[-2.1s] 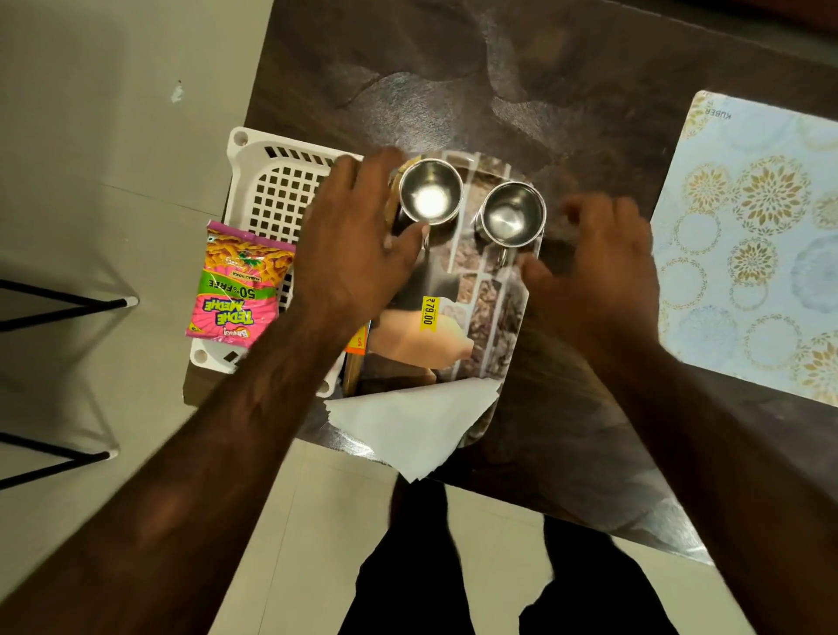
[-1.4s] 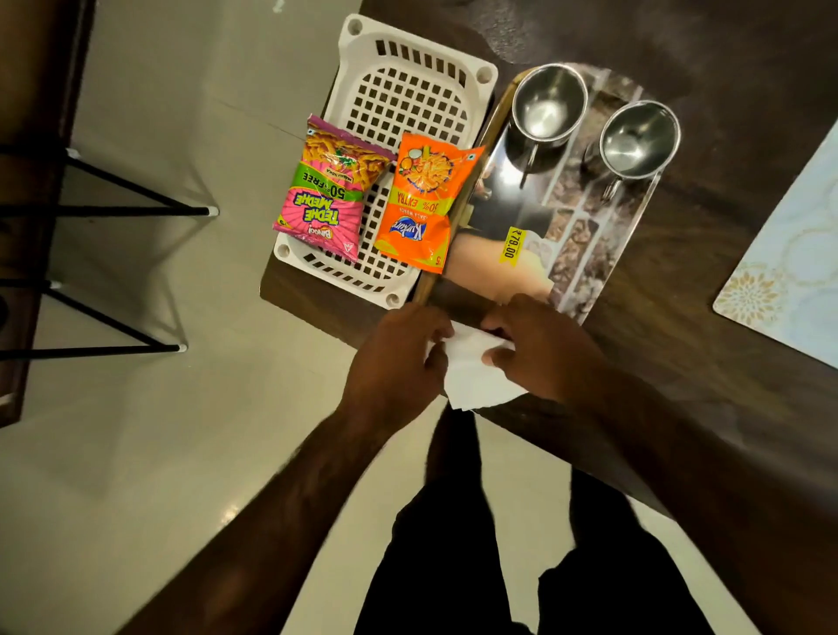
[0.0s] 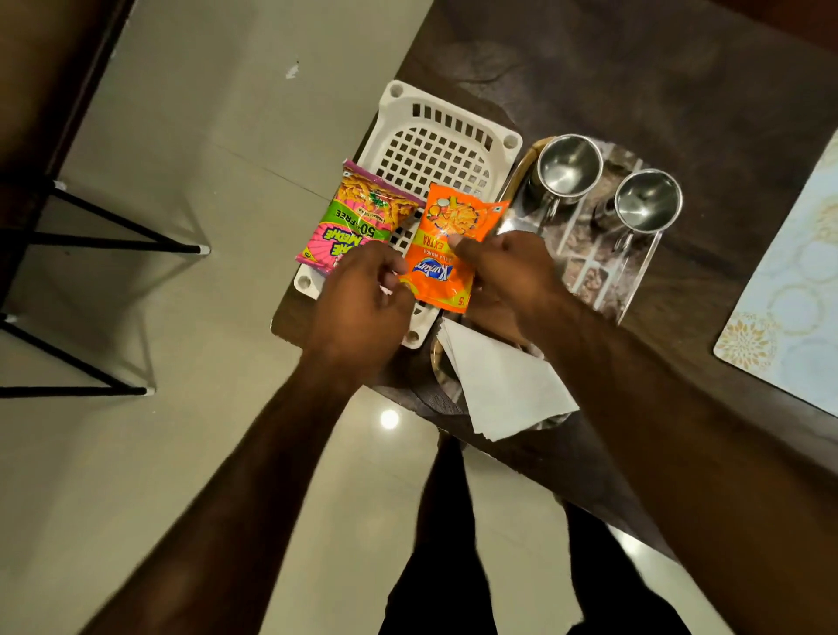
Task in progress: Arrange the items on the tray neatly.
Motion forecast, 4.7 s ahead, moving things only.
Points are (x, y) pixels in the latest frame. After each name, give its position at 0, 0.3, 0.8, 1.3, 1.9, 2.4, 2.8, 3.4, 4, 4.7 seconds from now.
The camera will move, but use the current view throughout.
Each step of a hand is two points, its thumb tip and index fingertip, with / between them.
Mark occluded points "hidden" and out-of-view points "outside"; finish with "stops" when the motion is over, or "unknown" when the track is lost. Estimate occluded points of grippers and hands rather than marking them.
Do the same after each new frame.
orange Kurkure snack packet: (448, 247) (478, 252) (569, 322) (604, 295) (629, 306) (623, 330) (614, 320) (604, 299) (589, 305) (589, 305)
pink Tedhe Medhe snack packet: (356, 221) (356, 221) (356, 221) (356, 221) (356, 221) (356, 221) (356, 221) (356, 221) (356, 221) (435, 231)
left hand: (400, 285)/(401, 272) (433, 271)/(419, 242) (532, 278)/(519, 271) (543, 285)/(539, 269) (538, 316)/(538, 315) (577, 317)/(593, 272) (557, 322)/(576, 261) (563, 320)/(563, 289) (340, 229)/(307, 192) (435, 249)/(406, 216)
right hand: (452, 238)/(456, 248) (486, 260)/(487, 254) (580, 324)/(568, 297) (647, 261)/(627, 270) (651, 308)/(650, 309) (651, 315)/(634, 315) (645, 308)/(639, 310) (644, 283)/(657, 275) (675, 301)/(672, 293) (531, 288)/(541, 261)

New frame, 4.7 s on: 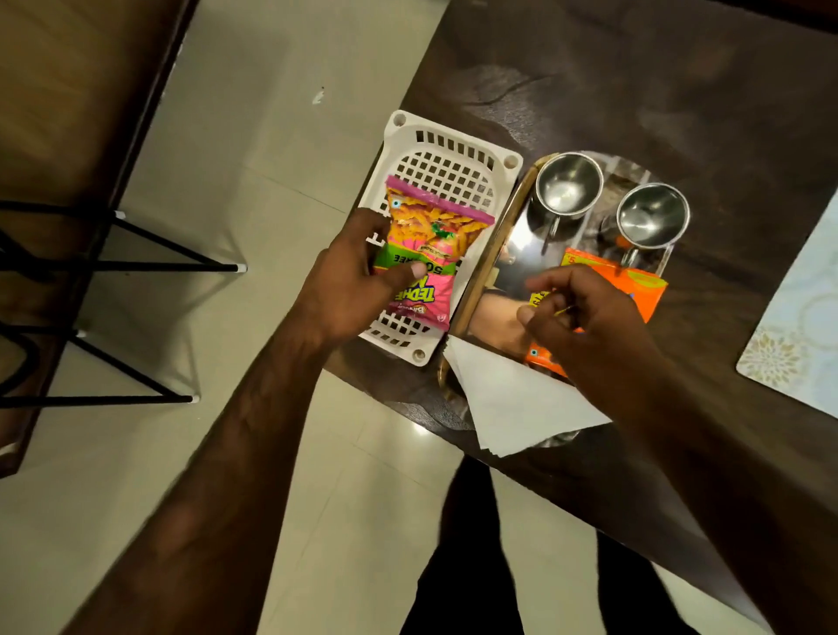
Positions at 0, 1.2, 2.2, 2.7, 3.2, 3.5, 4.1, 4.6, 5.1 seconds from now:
orange Kurkure snack packet: (605, 299) (605, 299) (605, 299) (605, 299) (605, 299) (605, 299) (605, 299) (624, 374) (817, 411)
pink Tedhe Medhe snack packet: (427, 254) (491, 287) (506, 288) (506, 288) (506, 288) (506, 288) (506, 288) (565, 290) outside
white plastic basket: (429, 236) (429, 236) (429, 236) (395, 270) (384, 279) (380, 269) stops
steel serving tray: (547, 295) (547, 295) (547, 295) (547, 295) (547, 295) (547, 295) (549, 304) (593, 332) outside
folded white paper napkins: (513, 399) (513, 399) (513, 399) (513, 399) (513, 399) (513, 399) (513, 399) (499, 406) (682, 338)
steel cup with handle: (568, 186) (568, 186) (568, 186) (568, 186) (568, 186) (568, 186) (568, 186) (689, 219) outside
steel cup with handle: (652, 217) (652, 217) (652, 217) (652, 217) (652, 217) (652, 217) (652, 217) (751, 298) outside
left hand: (426, 271)/(399, 240) (491, 288)/(463, 260) (351, 318)/(310, 346) (340, 356)/(325, 352) (323, 355)/(311, 352) (338, 402)/(335, 401) (448, 401)/(464, 398) (443, 375)/(462, 374) (674, 270)/(683, 294)
right hand: (521, 307)/(529, 281) (573, 346)/(574, 329) (485, 186)/(467, 168) (436, 217)/(431, 173) (420, 229)/(413, 186) (510, 170)/(497, 142) (591, 128)/(607, 166) (751, 185)/(733, 210) outside

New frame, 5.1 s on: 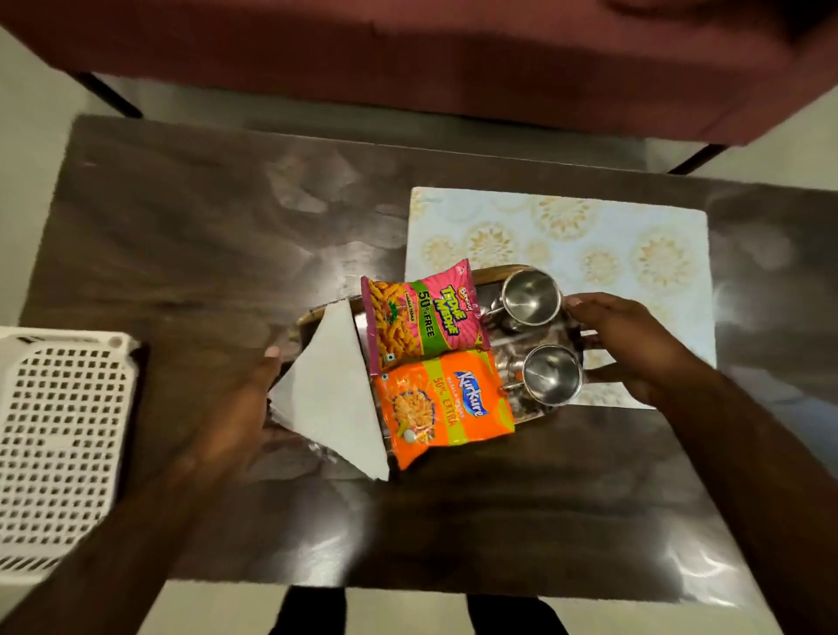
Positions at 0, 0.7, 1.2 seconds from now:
orange Kurkure snack packet: (443, 406) (552, 332) (551, 325)
pink Tedhe Medhe snack packet: (423, 316) (573, 252) (574, 245)
steel serving tray: (429, 363) (567, 291) (571, 283)
folded white paper napkins: (333, 390) (479, 291) (483, 282)
steel cup with handle: (530, 299) (663, 260) (662, 257)
steel cup with handle: (550, 376) (659, 328) (654, 324)
left hand: (277, 348)/(305, 359) (452, 246)/(444, 261) (452, 242)/(450, 252)
right hand: (572, 302)/(556, 305) (698, 277)/(688, 276) (695, 278)/(686, 274)

